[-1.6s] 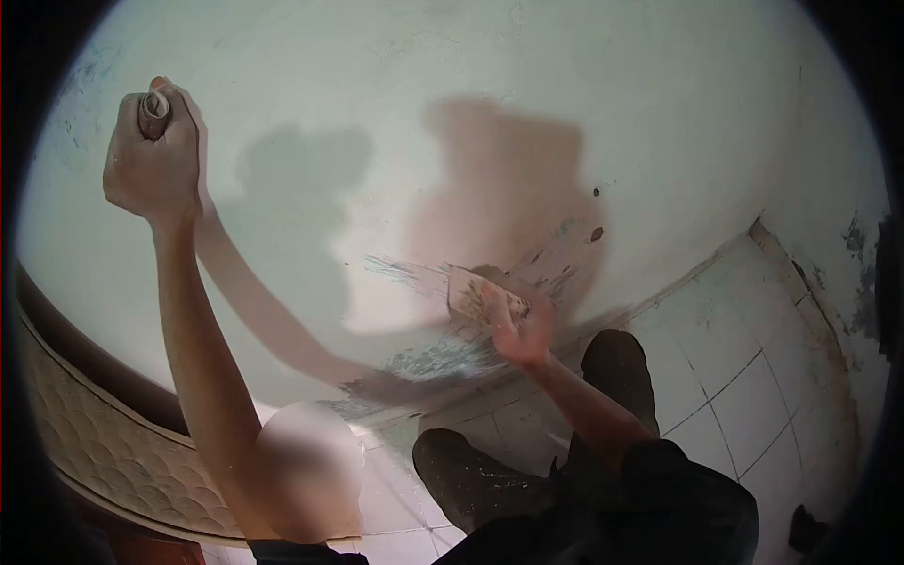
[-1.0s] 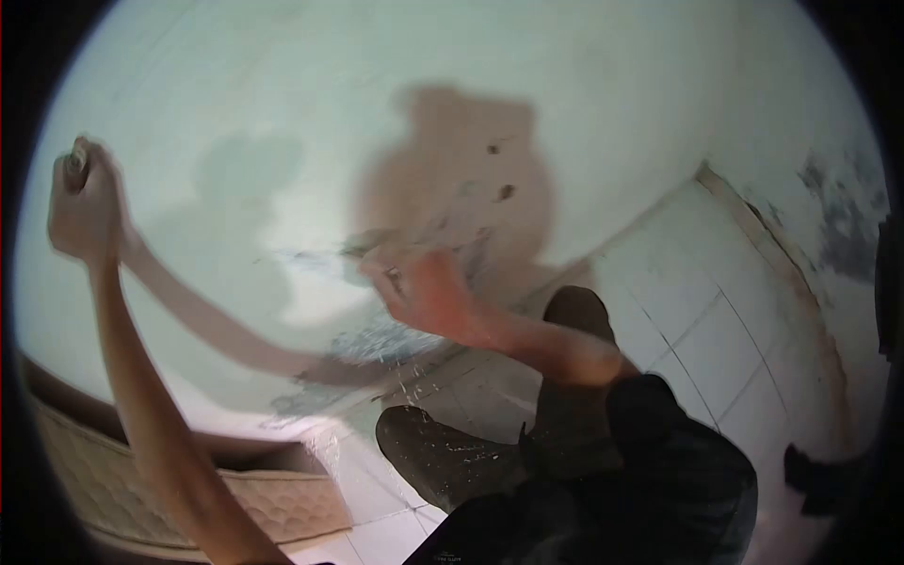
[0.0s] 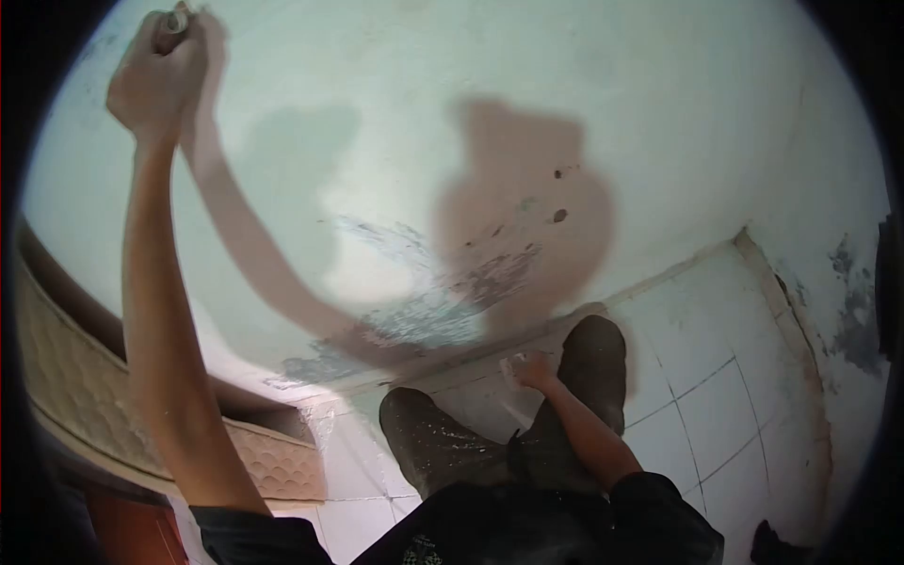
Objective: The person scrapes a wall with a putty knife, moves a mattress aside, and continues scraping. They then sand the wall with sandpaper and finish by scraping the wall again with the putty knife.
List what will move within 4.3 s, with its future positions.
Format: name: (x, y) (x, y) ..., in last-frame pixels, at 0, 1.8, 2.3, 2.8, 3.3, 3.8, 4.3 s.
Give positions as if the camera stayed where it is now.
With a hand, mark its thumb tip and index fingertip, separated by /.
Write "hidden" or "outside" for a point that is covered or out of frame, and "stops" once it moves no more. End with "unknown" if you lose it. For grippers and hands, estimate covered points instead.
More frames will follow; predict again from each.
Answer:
rusty flat putty knife: (514, 369) hidden hidden (548, 338) (519, 367) stops
roll of sandpaper: (172, 28) hidden hidden hidden hidden (314, 534) (359, 546)

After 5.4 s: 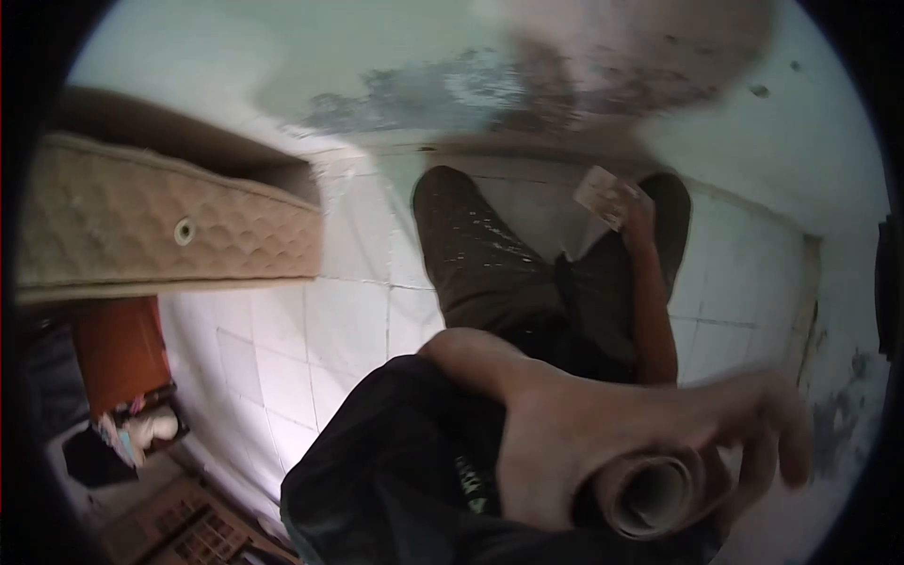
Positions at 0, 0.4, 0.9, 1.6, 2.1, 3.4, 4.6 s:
rusty flat putty knife: (602, 196) (601, 196) (600, 198) (596, 199) (600, 199) (597, 200) (618, 45)
roll of sandpaper: (647, 494) (659, 473) (708, 529) (751, 464) (703, 382) hidden hidden
left hand: outside/(791, 476) (811, 418)/(807, 291) outside/(799, 487) (727, 527)/(837, 335) (731, 454)/(791, 243) (359, 288)/(346, 248) unknown
right hand: (620, 191)/(615, 184) (617, 183)/(608, 181) (618, 186)/(609, 184) (614, 186)/(605, 186) (615, 186)/(608, 184) (608, 184)/(605, 188) (649, 49)/(637, 49)

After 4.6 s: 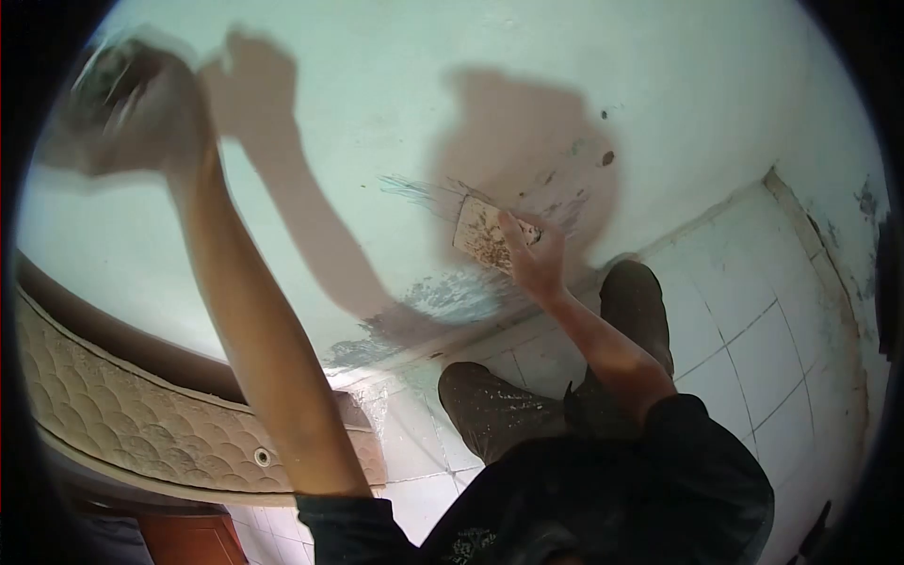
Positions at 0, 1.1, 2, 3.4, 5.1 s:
rusty flat putty knife: (489, 236) (446, 183) (472, 208) (445, 194) hidden
roll of sandpaper: (110, 78) hidden outside outside hidden
left hand: (120, 37)/(118, 59) outside outside outside unknown
right hand: (505, 225)/(504, 224) (459, 166)/(457, 168) (486, 193)/(484, 194) (456, 176)/(454, 177) unknown

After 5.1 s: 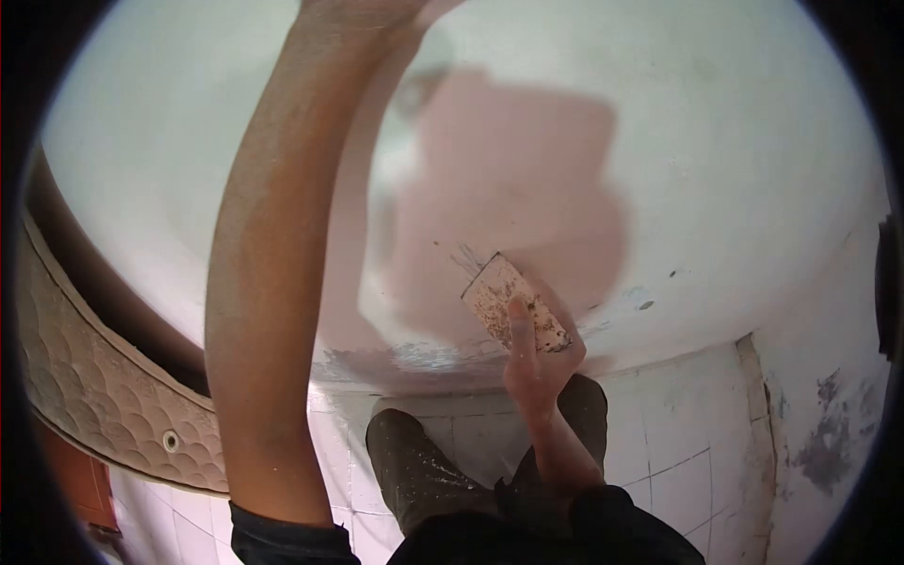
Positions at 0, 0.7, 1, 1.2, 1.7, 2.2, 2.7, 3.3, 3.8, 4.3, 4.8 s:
rusty flat putty knife: hidden (507, 313) (513, 312) (499, 279) (508, 311) (502, 292) (522, 295) (519, 298) (524, 309) (500, 268) (514, 303)

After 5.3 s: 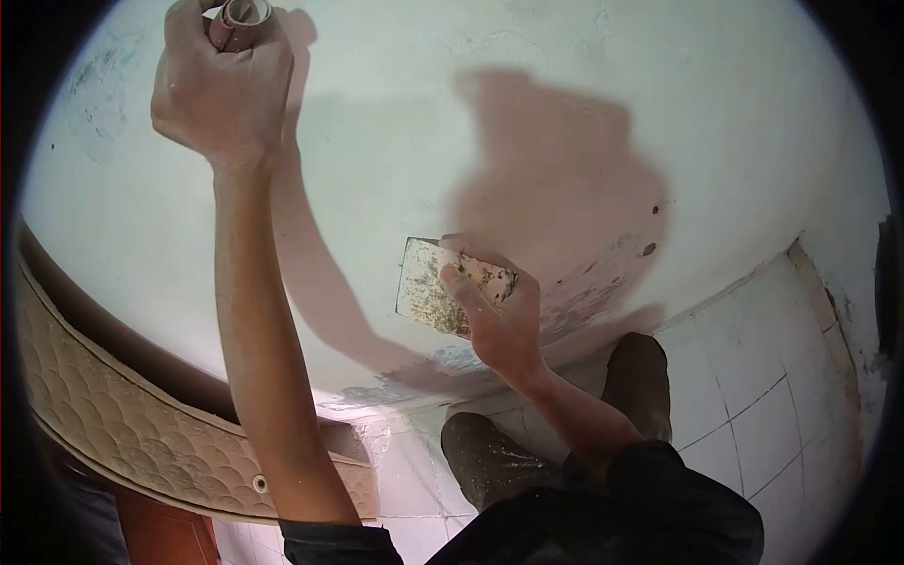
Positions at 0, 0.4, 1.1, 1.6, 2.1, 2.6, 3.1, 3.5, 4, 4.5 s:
rusty flat putty knife: (446, 287) (568, 401) (568, 357) (504, 283) (485, 298) (451, 288) (479, 307) (462, 292) (473, 303) (511, 363)
left hand: outside outside/(230, 1) (141, 53)/(161, 31) (196, 25)/(176, 11) (237, 3)/(243, 7) (244, 9)/(250, 1) outside stops
right hand: (454, 273)/(451, 248) (564, 386)/(570, 385) (572, 359)/(572, 348) (513, 280)/(515, 271) (486, 286)/(485, 275) (457, 282)/(458, 268) (467, 289)/(467, 274) (472, 286)/(468, 269) (469, 289)/(464, 272) (512, 361)/(514, 358)

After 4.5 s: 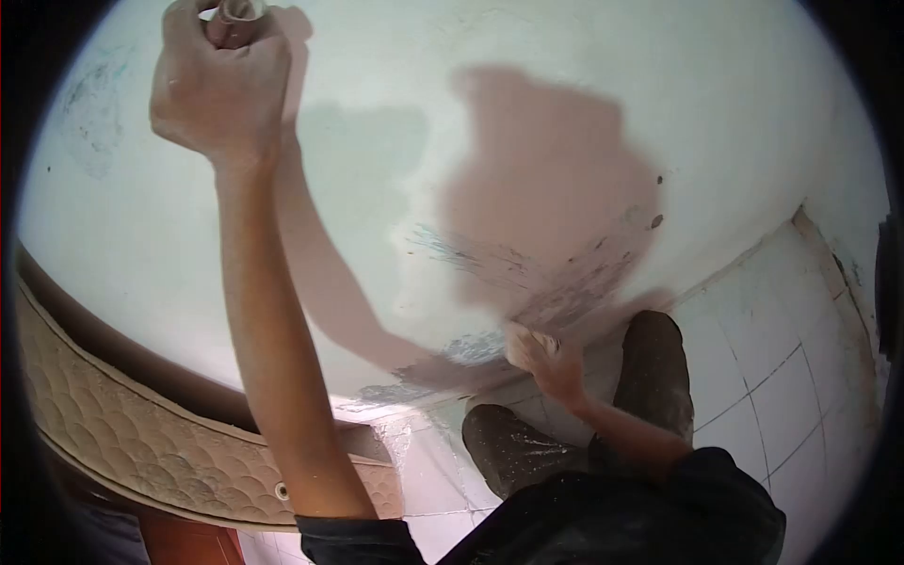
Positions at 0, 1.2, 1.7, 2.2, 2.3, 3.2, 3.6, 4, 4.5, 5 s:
rusty flat putty knife: (528, 347) hidden hidden (666, 522) (674, 507) outside (500, 532) hidden hidden hidden
roll of sandpaper: (236, 20) (287, 16) hidden hidden hidden hidden (104, 417) hidden hidden hidden
left hand: (241, 3)/(225, 2) (291, 24)/(265, 15) outside outside outside outside (105, 423)/(107, 403) unknown
right hand: (530, 345)/(531, 342) (587, 319)/(570, 308) (359, 359)/(365, 345) (643, 541)/(654, 518) (643, 544)/(648, 515) outside/(643, 563) (488, 508)/(501, 491) unknown

